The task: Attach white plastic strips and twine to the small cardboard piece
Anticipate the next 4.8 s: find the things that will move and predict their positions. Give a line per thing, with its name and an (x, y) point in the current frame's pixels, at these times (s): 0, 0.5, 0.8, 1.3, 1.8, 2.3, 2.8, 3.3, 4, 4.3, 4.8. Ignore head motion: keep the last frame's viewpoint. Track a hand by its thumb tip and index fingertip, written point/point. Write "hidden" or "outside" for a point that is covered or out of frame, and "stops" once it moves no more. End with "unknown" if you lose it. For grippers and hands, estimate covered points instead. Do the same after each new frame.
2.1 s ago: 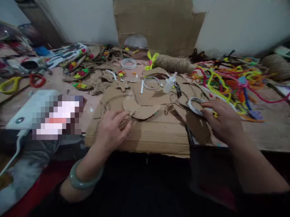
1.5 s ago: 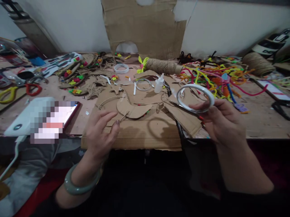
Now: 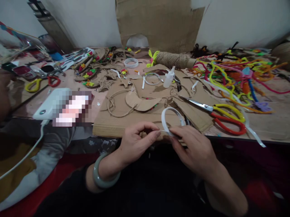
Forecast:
white tape roll: (173, 122) (170, 124) (173, 130) (169, 126) (170, 133) (171, 127) (231, 80) (205, 94) stops
short white tape strip: (162, 131) (157, 126) (158, 125) (161, 125) (167, 129) (162, 128) (156, 128) (147, 121) (148, 120) (153, 115) (151, 116)
left hand: (159, 131)/(158, 132) (150, 122)/(148, 127) (144, 122)/(143, 127) (158, 124)/(160, 120) (164, 126)/(162, 132) (167, 129)/(168, 136) (150, 130)/(154, 132) (143, 128)/(146, 124) (148, 132)/(153, 116) (146, 130)/(151, 114) (145, 129)/(152, 116)
right hand: (172, 136)/(166, 131) (171, 133)/(166, 128) (175, 124)/(173, 125) (175, 126)/(173, 130) (176, 129)/(169, 129) (178, 129)/(172, 132) (232, 85)/(242, 77) (202, 93)/(201, 90) (146, 116)/(149, 119) (150, 118)/(151, 116) (153, 117)/(150, 119)

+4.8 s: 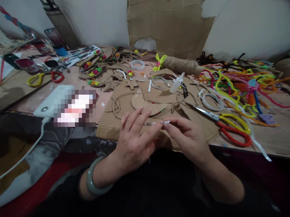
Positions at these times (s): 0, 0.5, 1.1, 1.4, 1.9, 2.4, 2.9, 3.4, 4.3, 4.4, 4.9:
short white tape strip: (161, 123) (159, 113) (150, 106) (149, 105) (147, 102) (145, 101) (144, 108) (143, 108) stops
left hand: (152, 135)/(162, 122) (138, 111)/(143, 102) (150, 107)/(148, 105) (147, 106)/(145, 109) (145, 104)/(144, 107) (143, 101)/(140, 107) (138, 104)/(137, 111) (138, 105)/(135, 110) (138, 106)/(135, 111) (138, 106)/(135, 111) (137, 106)/(135, 107)
right hand: (163, 124)/(160, 125) (164, 108)/(164, 114) (154, 106)/(157, 110) (151, 106)/(153, 110) (148, 105)/(146, 106) (150, 104)/(146, 98) (150, 107)/(144, 108) (146, 108)/(142, 109) (146, 110)/(145, 111) (146, 110)/(145, 111) (147, 112)/(146, 113)

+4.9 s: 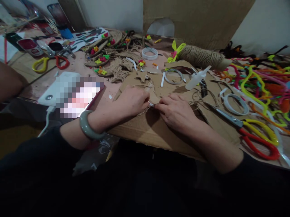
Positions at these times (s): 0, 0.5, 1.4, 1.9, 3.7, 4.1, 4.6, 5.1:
short white tape strip: (151, 104) (153, 106) (158, 109) (160, 110) (165, 70) (164, 75) (166, 80) (161, 75)
crescent cardboard piece with twine: (153, 98) (153, 97) (165, 105) (171, 109) (179, 61) (182, 58) (185, 63) (180, 59)
left hand: (148, 102)/(145, 103) (149, 110)/(150, 111) (150, 111)/(154, 111) (153, 109)/(155, 107) (171, 63)/(169, 66) (172, 68)/(170, 70) (173, 76)/(174, 78) (167, 68)/(166, 70)
right hand: (158, 110)/(156, 110) (159, 110)/(156, 110) (178, 114)/(171, 112) (180, 114)/(174, 111) (174, 73)/(176, 59) (183, 73)/(176, 64) (180, 75)/(171, 68) (179, 75)/(177, 68)

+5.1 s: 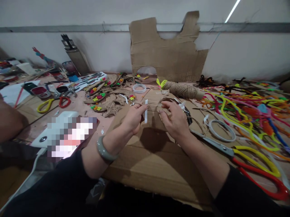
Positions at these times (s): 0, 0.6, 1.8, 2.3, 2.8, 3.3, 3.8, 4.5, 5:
short white tape strip: (146, 112) (147, 112) (148, 109) (149, 108) (149, 107) (154, 103) (149, 105) (138, 106) (141, 100)
crescent cardboard piece with twine: (152, 107) (153, 106) (152, 108) (152, 112) (152, 112) (154, 109) (153, 111) (145, 104) (147, 102)
left hand: (150, 106)/(150, 108) (151, 105)/(151, 108) (153, 105)/(150, 107) (155, 107)/(151, 108) (153, 106)/(150, 107) (156, 105)/(154, 105) (157, 104)/(152, 106) (142, 101)/(139, 103) (143, 100)/(140, 104)
right hand: (161, 111)/(159, 105) (158, 115)/(157, 105) (152, 120)/(151, 114) (157, 116)/(152, 117) (155, 117)/(151, 114) (164, 111)/(158, 109) (159, 115)/(154, 115) (159, 114)/(155, 112) (165, 110)/(160, 108)

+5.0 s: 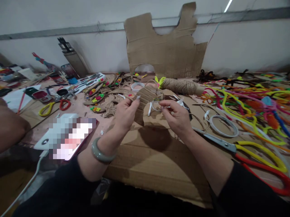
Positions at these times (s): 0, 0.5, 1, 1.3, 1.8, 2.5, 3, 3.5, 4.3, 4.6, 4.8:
short white tape strip: (138, 99) (146, 105) (149, 106) (153, 107) (153, 107) (153, 107) (151, 107) (151, 106) stops
crescent cardboard piece with twine: (144, 100) (149, 106) (151, 108) (154, 108) (155, 107) (154, 108) (152, 112) (151, 111) stops
left hand: (140, 98)/(137, 103) (148, 105)/(146, 111) (151, 106)/(148, 114) (156, 111)/(156, 116) (154, 115)/(161, 107) (153, 111)/(154, 117) (152, 110)/(150, 119) (151, 109)/(147, 119) (151, 109)/(146, 117) stops
right hand: (163, 107)/(157, 106) (156, 114)/(148, 106) (159, 111)/(153, 108) (157, 109)/(156, 112) (156, 109)/(157, 113) (158, 109)/(155, 109) (158, 111)/(152, 108) (156, 113)/(150, 105) (155, 114)/(149, 104) (156, 115)/(148, 108) (155, 115)/(148, 109)

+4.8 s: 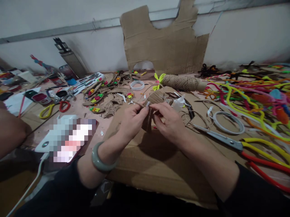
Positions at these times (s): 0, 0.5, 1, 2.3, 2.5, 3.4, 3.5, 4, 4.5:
short white tape strip: (148, 104) (148, 104) (148, 105) hidden hidden (151, 106) (150, 106) (147, 111) (147, 111)
crescent cardboard piece with twine: (150, 109) (150, 109) (150, 110) (155, 105) (155, 105) (153, 110) (152, 110) stops
left hand: (149, 107)/(146, 115) (149, 107)/(145, 116) (151, 107)/(146, 117) (154, 113)/(161, 106) (154, 114)/(161, 107) (152, 109)/(152, 116) (151, 109)/(149, 117) stops
right hand: (155, 114)/(147, 108) (155, 113)/(148, 103) (156, 112)/(151, 102) (157, 108)/(158, 112) (156, 108)/(158, 111) (157, 108)/(155, 106) (158, 108)/(154, 106) (158, 110)/(149, 104) (159, 109)/(150, 105)

